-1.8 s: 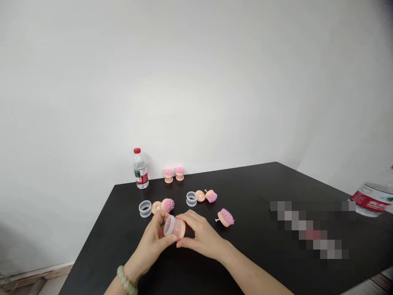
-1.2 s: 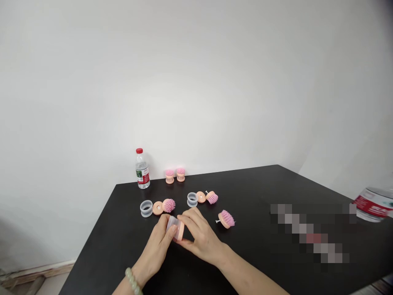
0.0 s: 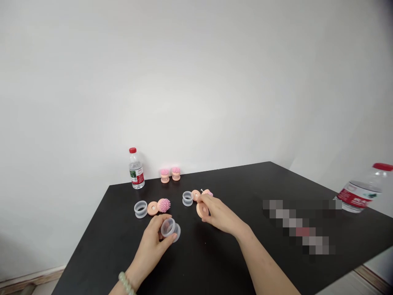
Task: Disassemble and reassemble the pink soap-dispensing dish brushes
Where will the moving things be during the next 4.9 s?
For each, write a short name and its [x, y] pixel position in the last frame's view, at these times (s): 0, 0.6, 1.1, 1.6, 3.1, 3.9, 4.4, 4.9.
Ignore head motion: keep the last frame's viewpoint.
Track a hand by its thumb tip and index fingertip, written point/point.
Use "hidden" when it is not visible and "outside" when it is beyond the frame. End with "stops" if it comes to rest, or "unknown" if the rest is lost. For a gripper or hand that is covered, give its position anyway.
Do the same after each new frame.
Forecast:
clear plastic brush reservoir: [170, 229] [171, 230] [177, 233] [191, 224] [195, 220] stops
peach round brush cap: [201, 210] [202, 222] [207, 223] stops
pink bristle brush head: [176, 170] [176, 170] [176, 170] [176, 170] [176, 170] [176, 170] [173, 170] [172, 208]
clear plastic brush reservoir: [176, 175] [176, 175] [176, 175] [176, 175] [176, 175] [176, 175] [174, 176] [164, 218]
peach round brush cap: [176, 178] [176, 178] [176, 178] [176, 178] [176, 178] [176, 178] [174, 178] [160, 223]
left hand: [175, 232]/[173, 219] [175, 234]/[174, 221] [179, 239]/[181, 222] [192, 231]/[193, 215] [172, 245]/[178, 227] [168, 250]/[183, 232] [165, 244]/[179, 231] [166, 238]/[155, 227]
right hand: [209, 217]/[199, 208] [208, 231]/[202, 223] [209, 203]/[205, 202] [210, 194]/[208, 198] [212, 188]/[210, 189] [172, 172]/[173, 168] [171, 170]/[174, 166] [167, 214]/[167, 203]

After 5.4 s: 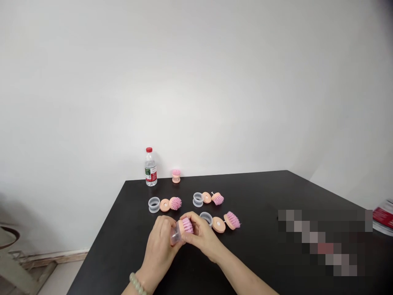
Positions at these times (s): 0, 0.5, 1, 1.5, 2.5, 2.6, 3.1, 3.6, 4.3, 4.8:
pink bristle brush head: [186, 227] [185, 231] [185, 230] [186, 234] [184, 232] [184, 232] [180, 236] stops
clear plastic brush reservoir: [176, 233] [175, 234] [175, 235] [174, 237] [163, 222] [163, 220] [162, 221] [173, 231] stops
peach round brush cap: hidden hidden hidden hidden [162, 226] [163, 226] [169, 226] [181, 232] stops
left hand: [180, 233]/[177, 232] [178, 239]/[174, 231] [178, 237]/[176, 231] [181, 254]/[174, 234] [172, 229]/[166, 216] [171, 226]/[166, 213] [170, 223]/[167, 212] [179, 242]/[176, 221] [179, 238]/[177, 219] [179, 234]/[178, 220]
right hand: [181, 239]/[180, 222] [181, 250]/[180, 214] [180, 243]/[180, 219] [181, 250]/[179, 227] [183, 247]/[175, 217] [183, 246]/[176, 215] [185, 248]/[173, 227] [177, 247]/[177, 218] [175, 253]/[180, 213] [175, 248]/[178, 221]

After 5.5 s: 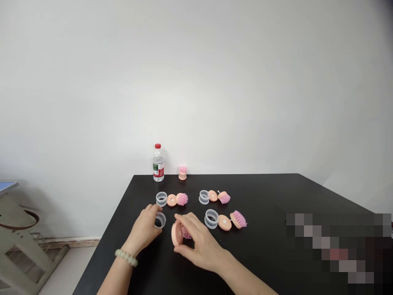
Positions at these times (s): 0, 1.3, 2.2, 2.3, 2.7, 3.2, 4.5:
pink bristle brush head: [182, 170] [182, 170] [182, 168] [182, 173] [182, 212] [192, 219] [190, 220]
clear plastic brush reservoir: [182, 175] [182, 175] [180, 173] [177, 178] [172, 220] [180, 224] [177, 224]
peach round brush cap: [182, 178] [182, 178] [178, 176] [174, 181] [167, 224] hidden hidden
left hand: [155, 229]/[163, 213] [173, 213]/[171, 200] [166, 209]/[162, 197] [167, 209]/[161, 196] [179, 221]/[176, 207] [183, 225]/[185, 217] [182, 225]/[181, 216]
right hand: [176, 245]/[173, 218] [187, 190]/[187, 179] [179, 170]/[183, 165] [178, 177]/[181, 169] [178, 221]/[180, 203] [182, 228]/[185, 210] [183, 235]/[186, 204]

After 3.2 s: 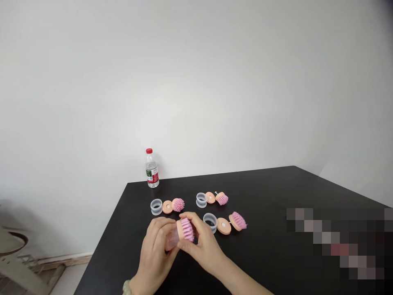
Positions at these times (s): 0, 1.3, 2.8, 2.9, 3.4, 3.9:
pink bristle brush head: [185, 230] [183, 231] [183, 231] [183, 231] [181, 240] [181, 253]
clear plastic brush reservoir: [173, 236] [170, 236] [170, 234] [169, 234] [166, 244] [168, 265]
peach round brush cap: hidden hidden [163, 236] [162, 236] [160, 246] [160, 271]
left hand: [177, 236]/[178, 228] [177, 236]/[175, 227] [184, 240]/[176, 225] [184, 243]/[175, 225] [179, 254]/[174, 237] [171, 244]/[182, 250]
right hand: [175, 241]/[178, 219] [178, 248]/[179, 212] [177, 248]/[180, 210] [177, 248]/[181, 210] [182, 258]/[181, 211] [177, 281]/[172, 243]

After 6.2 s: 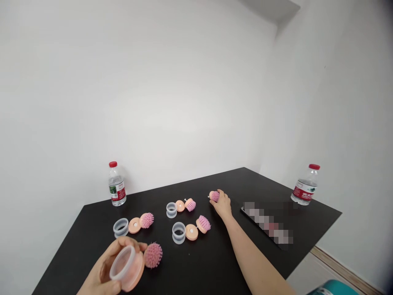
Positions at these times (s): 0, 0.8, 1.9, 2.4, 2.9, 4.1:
pink bristle brush head: [214, 196] [211, 195] [211, 195] hidden hidden [225, 189]
clear plastic brush reservoir: [124, 265] [142, 258] [134, 248] [162, 245] [171, 244] hidden
peach round brush cap: [133, 273] [151, 256] [204, 200] [206, 196] [207, 196] [210, 197]
left hand: [121, 277]/[132, 246] [148, 273]/[144, 246] [135, 247]/[134, 236] [165, 248]/[158, 231] [174, 248]/[168, 231] unknown
right hand: [213, 199]/[217, 191] [144, 279]/[144, 243] [203, 204]/[203, 191] [206, 201]/[202, 195] [206, 199]/[206, 195] [222, 189]/[219, 183]

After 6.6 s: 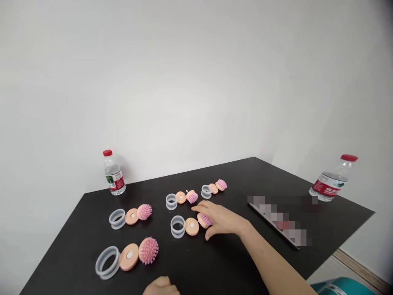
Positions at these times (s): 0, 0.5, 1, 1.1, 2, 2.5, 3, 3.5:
clear plastic brush reservoir: [177, 227] [177, 227] [177, 227] [177, 227] [183, 241] [166, 256] [168, 263] [170, 263]
peach round brush cap: [192, 226] [192, 226] [192, 226] [192, 226] [197, 206] [181, 246] [180, 256] [182, 258]
right hand: [204, 240]/[192, 209] [177, 242]/[171, 217] [184, 250]/[178, 217] [190, 246]/[183, 219] [200, 217]/[193, 204] [185, 276]/[174, 233] [187, 294]/[172, 238] [190, 292]/[175, 241]

